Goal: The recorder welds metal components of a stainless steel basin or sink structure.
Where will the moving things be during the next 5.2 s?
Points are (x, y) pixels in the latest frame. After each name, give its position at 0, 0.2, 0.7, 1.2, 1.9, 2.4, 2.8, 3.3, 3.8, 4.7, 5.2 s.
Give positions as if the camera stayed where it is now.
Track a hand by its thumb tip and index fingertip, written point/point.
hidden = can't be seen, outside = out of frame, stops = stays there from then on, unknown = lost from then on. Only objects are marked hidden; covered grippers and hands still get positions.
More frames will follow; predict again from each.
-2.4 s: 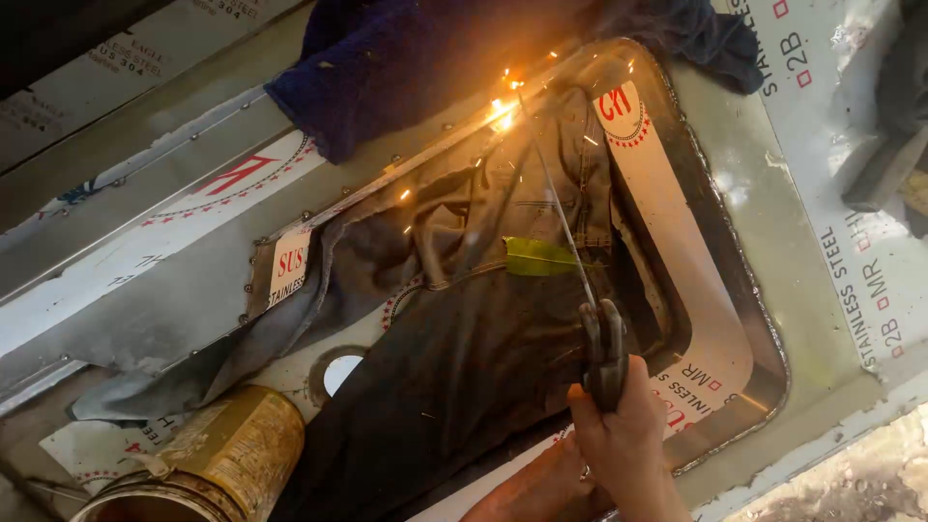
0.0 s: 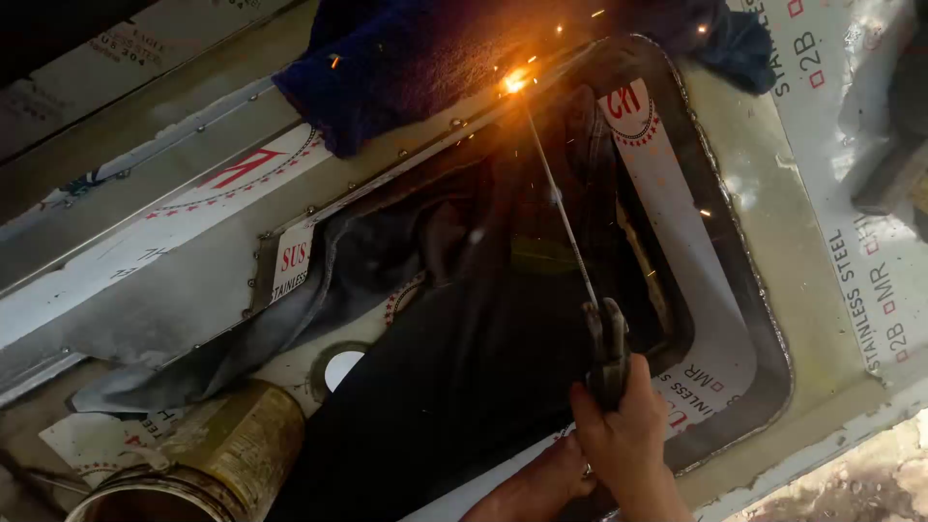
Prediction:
left hand: (575, 491)/(600, 480) (579, 418)/(604, 419) (579, 428)/(596, 419) (581, 426)/(602, 413) (583, 427)/(606, 415) (576, 436)/(609, 418) (585, 425)/(608, 417) (573, 423)/(617, 418) (577, 427)/(604, 409) (583, 425)/(603, 410) (575, 425)/(600, 410)

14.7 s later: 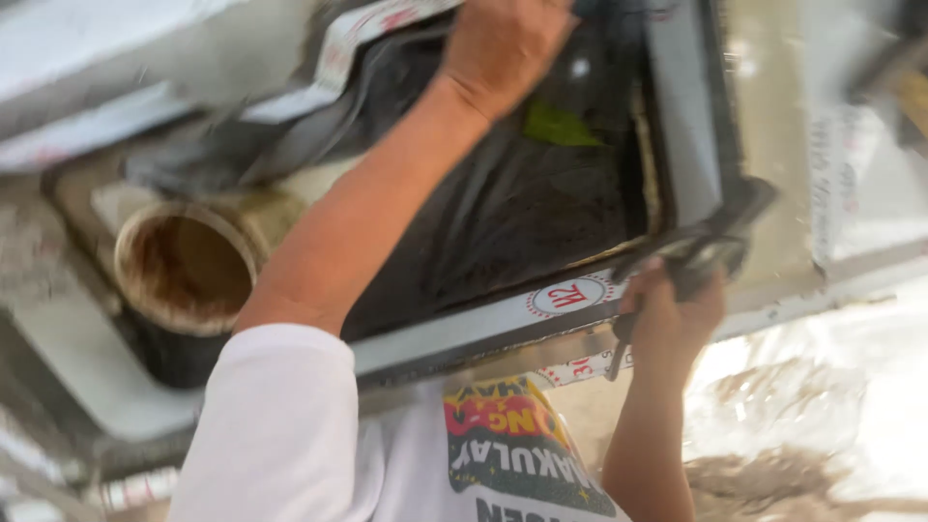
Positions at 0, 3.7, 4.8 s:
welding electrode holder with rod: (699, 249) (713, 291) (908, 265)
left hand: (564, 40)/outside (492, 42)/(494, 23) unknown
right hand: (657, 261)/(673, 258) (681, 304)/(691, 301) (873, 261)/(911, 251)

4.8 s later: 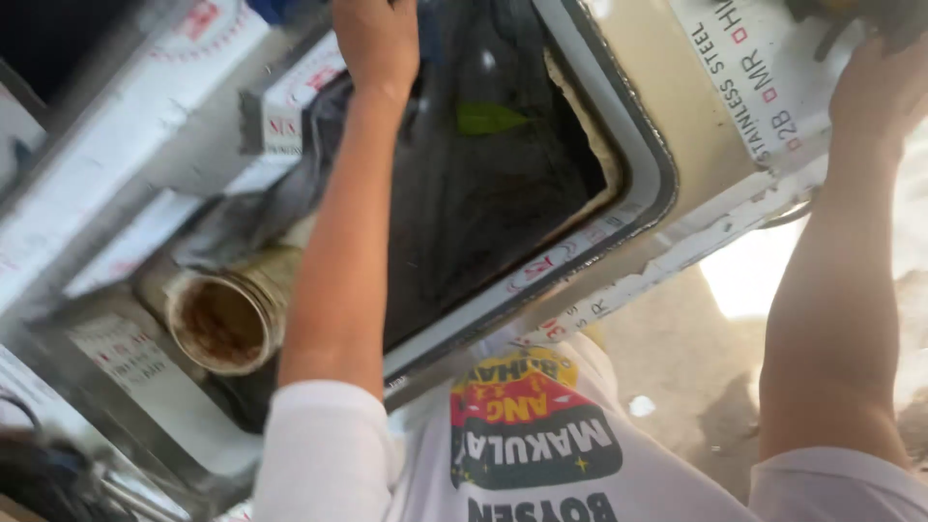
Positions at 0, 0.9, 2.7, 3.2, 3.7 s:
welding electrode holder with rod: (896, 20) outside stops
small dark blue rag: hidden (415, 15) (280, 94) (279, 93) (341, 98)
right hand: (845, 39)/(884, 4) (733, 28)/outside unknown

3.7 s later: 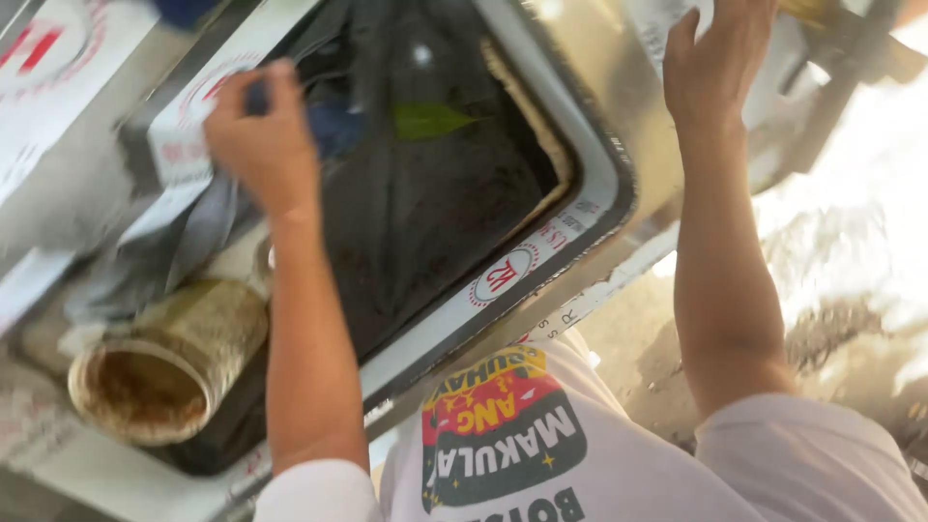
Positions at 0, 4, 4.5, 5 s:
welding electrode holder with rod: (850, 70) (761, 58) (793, 195) (678, 336)
left hand: (272, 65)/(263, 80) (317, 95)/(299, 86) (330, 301)/(322, 294) (309, 364)/(298, 364)
right hand: (657, 30)/outside (759, 93)/(776, 72) (788, 184)/(841, 157) (676, 253)/(660, 233)

